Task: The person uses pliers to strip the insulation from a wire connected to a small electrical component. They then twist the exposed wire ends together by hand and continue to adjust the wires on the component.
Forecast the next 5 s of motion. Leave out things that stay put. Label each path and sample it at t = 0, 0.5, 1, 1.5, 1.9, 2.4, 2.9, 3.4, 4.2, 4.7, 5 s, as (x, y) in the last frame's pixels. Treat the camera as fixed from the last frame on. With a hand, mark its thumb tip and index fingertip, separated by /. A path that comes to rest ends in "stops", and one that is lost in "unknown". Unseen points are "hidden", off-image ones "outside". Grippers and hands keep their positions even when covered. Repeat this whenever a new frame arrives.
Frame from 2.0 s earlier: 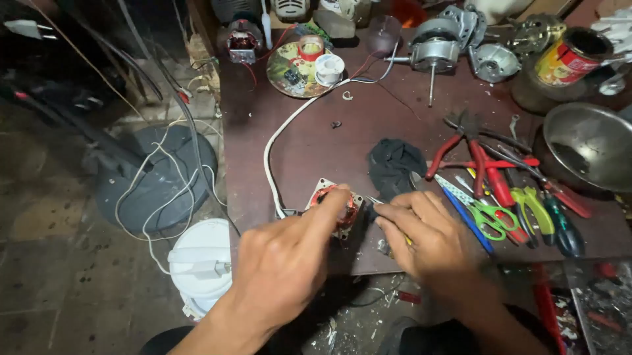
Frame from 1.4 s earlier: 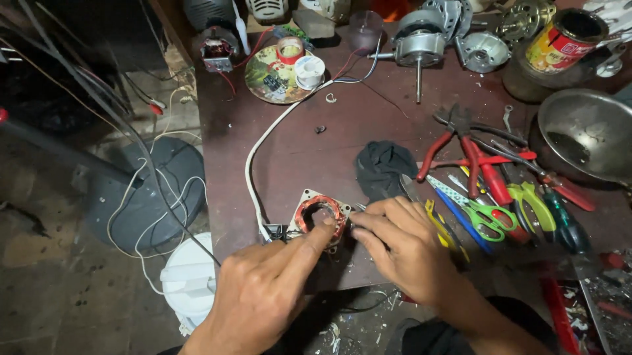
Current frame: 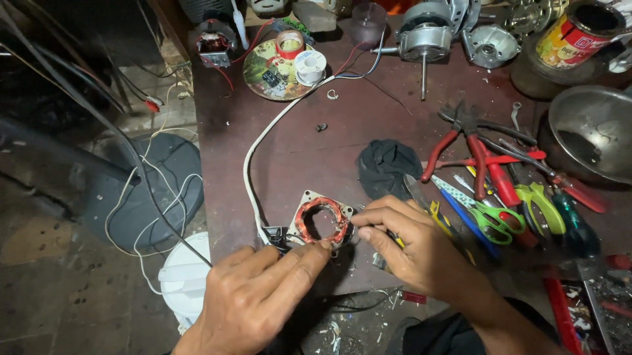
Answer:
left hand: (312, 257)/(324, 243) (309, 256)/(320, 243) (309, 256)/(320, 243) (310, 255)/(321, 243) (307, 259)/(325, 237) (306, 267)/(315, 241) (294, 263)/(298, 240) (265, 250)/(253, 241) (246, 244)/(232, 244) (268, 254)/(260, 243) (282, 255)/(278, 239)
right hand: (362, 233)/(353, 224) (361, 234)/(354, 232) (362, 229)/(355, 234) (364, 231)/(357, 236) (363, 232)/(352, 229) (365, 226)/(354, 217) (358, 228)/(357, 217) (354, 231)/(352, 221) (353, 228)/(354, 227) (359, 225)/(358, 223) (359, 223)/(358, 219)

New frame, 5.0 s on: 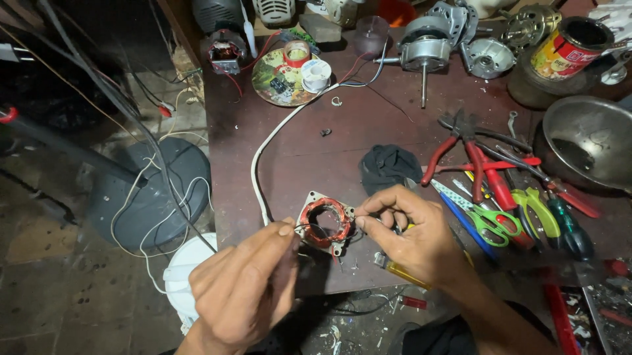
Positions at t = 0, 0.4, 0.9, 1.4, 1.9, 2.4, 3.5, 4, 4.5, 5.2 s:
left hand: (292, 246)/(288, 231) (318, 232)/(328, 217) (282, 256)/(274, 239) (242, 270)/(228, 252) (260, 249)/(249, 234) (243, 251)/(225, 234) (314, 264)/(318, 222) (315, 257)/(320, 231) (317, 264)/(322, 244) (322, 264)/(324, 242)
right hand: (362, 222)/(362, 218) (360, 221)/(360, 217) (364, 220)/(372, 215) (367, 225)/(370, 221) (369, 222)/(365, 222) (366, 216)/(364, 211) (355, 220)/(359, 216) (361, 235)/(361, 236) (365, 234)/(361, 228) (361, 235)/(358, 229)

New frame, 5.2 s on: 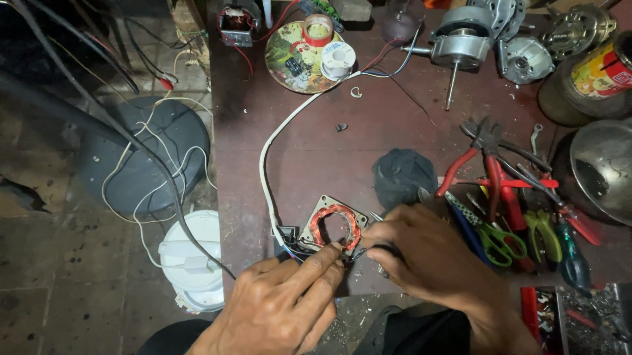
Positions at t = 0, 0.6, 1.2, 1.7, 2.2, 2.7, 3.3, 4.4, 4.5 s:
left hand: (336, 290)/(339, 265) (337, 289)/(340, 267) (334, 286)/(339, 266) (336, 288)/(339, 267) (334, 283)/(342, 264) (334, 284)/(343, 266) (331, 284)/(339, 264) (333, 223)/(334, 218) (331, 224)/(331, 222)
right hand: (372, 251)/(369, 241) (375, 242)/(375, 249) (376, 234)/(376, 228) (372, 249)/(374, 253) (382, 242)/(376, 226) (378, 231)/(373, 225) stops

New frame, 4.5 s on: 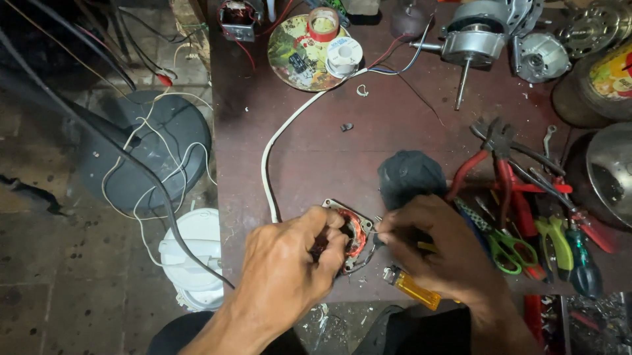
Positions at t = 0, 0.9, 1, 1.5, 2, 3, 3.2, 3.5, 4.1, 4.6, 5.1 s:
square motor stator with red coil: (342, 234) (353, 233) (357, 233) (373, 233) (365, 239) (363, 243) (359, 240) (353, 234) (352, 233) (355, 234) (366, 240)
left hand: (336, 232)/(337, 230) (331, 242)/(334, 232) (336, 247)/(337, 232) (341, 266)/(332, 262) (332, 276)/(326, 275) (329, 266)/(317, 256) (351, 261)/(348, 236) (355, 258)/(355, 241) (357, 251)/(352, 237) (354, 255)/(351, 245) (346, 247)/(335, 247)
right hand: (385, 241)/(382, 230) (384, 235)/(377, 221) (386, 235)/(381, 217) (408, 240)/(387, 237) (408, 253)/(365, 248) (396, 235)/(384, 236) (403, 232)/(394, 228) (413, 230)/(407, 224) (424, 229)/(423, 226) (425, 229)/(422, 226) (402, 258)/(408, 233)

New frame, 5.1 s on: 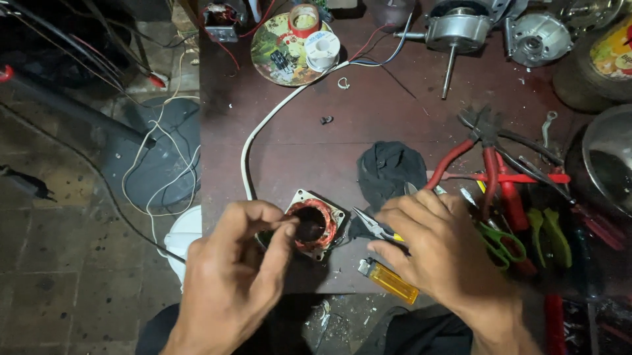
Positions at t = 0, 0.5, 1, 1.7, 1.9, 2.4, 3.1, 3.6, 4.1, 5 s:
yellow-handled needle-nose pliers: (389, 235) (392, 239) (390, 227) (395, 250) (390, 263) (379, 266) (375, 266) (379, 259) (370, 263) (371, 259)
square motor stator with red coil: (311, 224) (302, 225) (303, 223) (299, 225) (299, 224) (299, 224) (297, 225) stops
left hand: (291, 231)/(278, 230) (285, 241)/(297, 229) (296, 249)/(309, 223) (260, 246)/(273, 226) (266, 245)/(273, 228) (272, 243)/(279, 226) stops
right hand: (370, 248)/(377, 223) (377, 246)/(384, 221) (391, 214)/(373, 202) (387, 273)/(373, 237) (390, 282)/(378, 261) (378, 274)/(362, 267) (371, 272)/(376, 302) (377, 263)/(386, 295) (370, 265)/(383, 295) (369, 258)/(383, 295)

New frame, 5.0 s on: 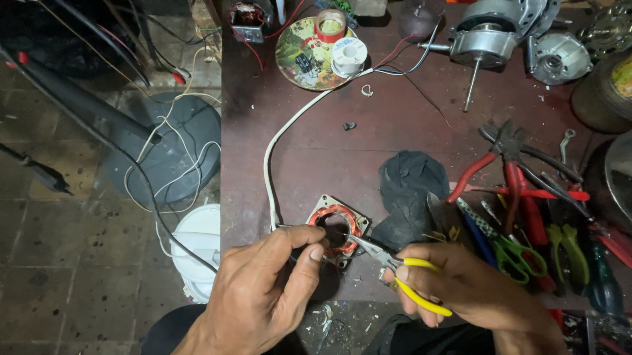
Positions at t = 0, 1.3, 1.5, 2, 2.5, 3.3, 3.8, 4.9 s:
yellow-handled needle-nose pliers: (402, 268) (406, 261) (407, 261) (414, 261) (422, 224) (401, 235) (401, 235) (404, 262)
left hand: (316, 251)/(318, 233) (315, 252)/(320, 235) (315, 251)/(320, 233) (320, 256)/(326, 232) (326, 266)/(340, 247) (328, 269)/(340, 250) (330, 268)/(343, 251) (326, 258)/(334, 235)
right hand: (403, 267)/(413, 305) (406, 260)/(415, 294) (405, 261)/(419, 294) (416, 266)/(400, 288) (422, 235)/(422, 254) (385, 253)/(377, 239) (382, 249)/(394, 241) (372, 249)/(380, 248)

